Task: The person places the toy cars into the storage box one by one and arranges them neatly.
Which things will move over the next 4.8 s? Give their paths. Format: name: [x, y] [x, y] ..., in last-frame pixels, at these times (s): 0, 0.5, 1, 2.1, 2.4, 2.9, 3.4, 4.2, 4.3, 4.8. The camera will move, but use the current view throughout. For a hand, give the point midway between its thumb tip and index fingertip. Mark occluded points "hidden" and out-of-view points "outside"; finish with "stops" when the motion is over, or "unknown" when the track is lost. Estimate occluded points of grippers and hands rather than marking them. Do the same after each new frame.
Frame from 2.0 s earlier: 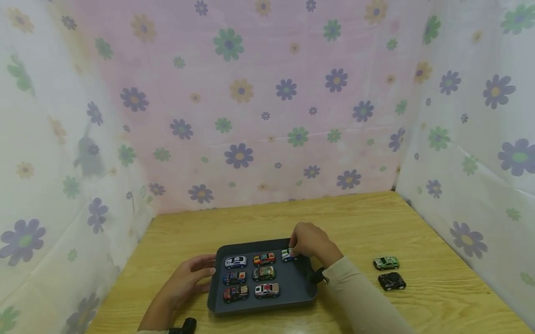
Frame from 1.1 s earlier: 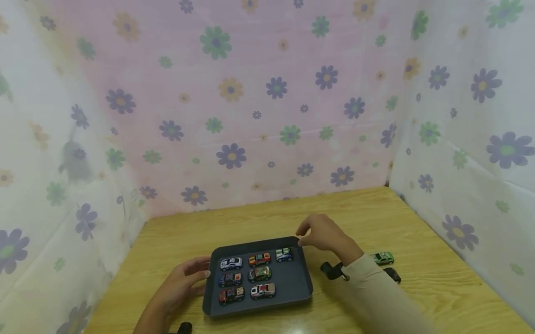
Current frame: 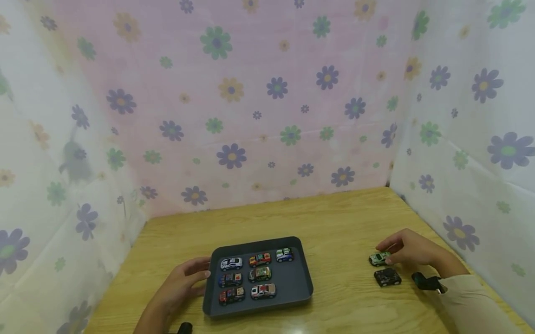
green toy car: [381, 259] [378, 259] [377, 261] [358, 237] [345, 233] [328, 234] [310, 239] [289, 251] [288, 252] [286, 260]
right hand: [375, 255] [374, 258] [373, 260] [353, 236] [341, 232] [325, 234] [305, 239] [285, 250] [284, 251] [282, 257]

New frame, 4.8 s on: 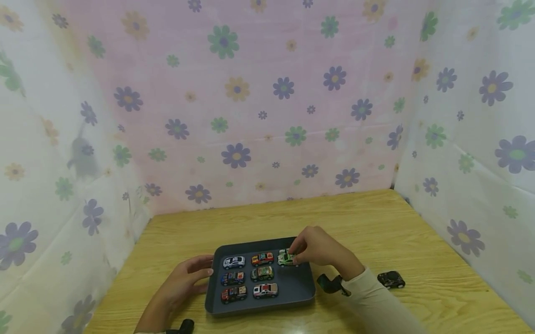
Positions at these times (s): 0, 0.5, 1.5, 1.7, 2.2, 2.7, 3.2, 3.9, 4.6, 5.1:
green toy car: [289, 260] [288, 264] [289, 270] stops
black toy car: [391, 279] [391, 279] [391, 279] [391, 279] [391, 279] [391, 279] [391, 279] [391, 279] [382, 282] [370, 285]
right hand: [285, 258] [284, 261] [285, 269] [285, 269] [284, 266] [302, 253] [345, 254] [387, 277] [376, 283] [366, 285]

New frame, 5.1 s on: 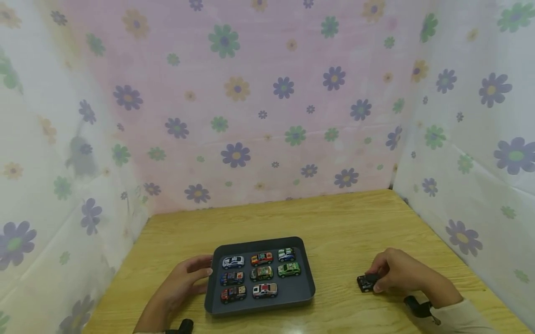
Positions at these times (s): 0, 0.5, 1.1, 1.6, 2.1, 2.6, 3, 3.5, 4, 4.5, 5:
black toy car: [369, 282] [380, 281] [371, 272] [353, 264] [334, 260] [316, 262] [303, 268] [298, 267] [295, 275] [294, 280] [295, 286]
right hand: [365, 284] [375, 282] [366, 273] [348, 264] [329, 259] [308, 260] [295, 266] [290, 269] [289, 274] [287, 279] [287, 281]

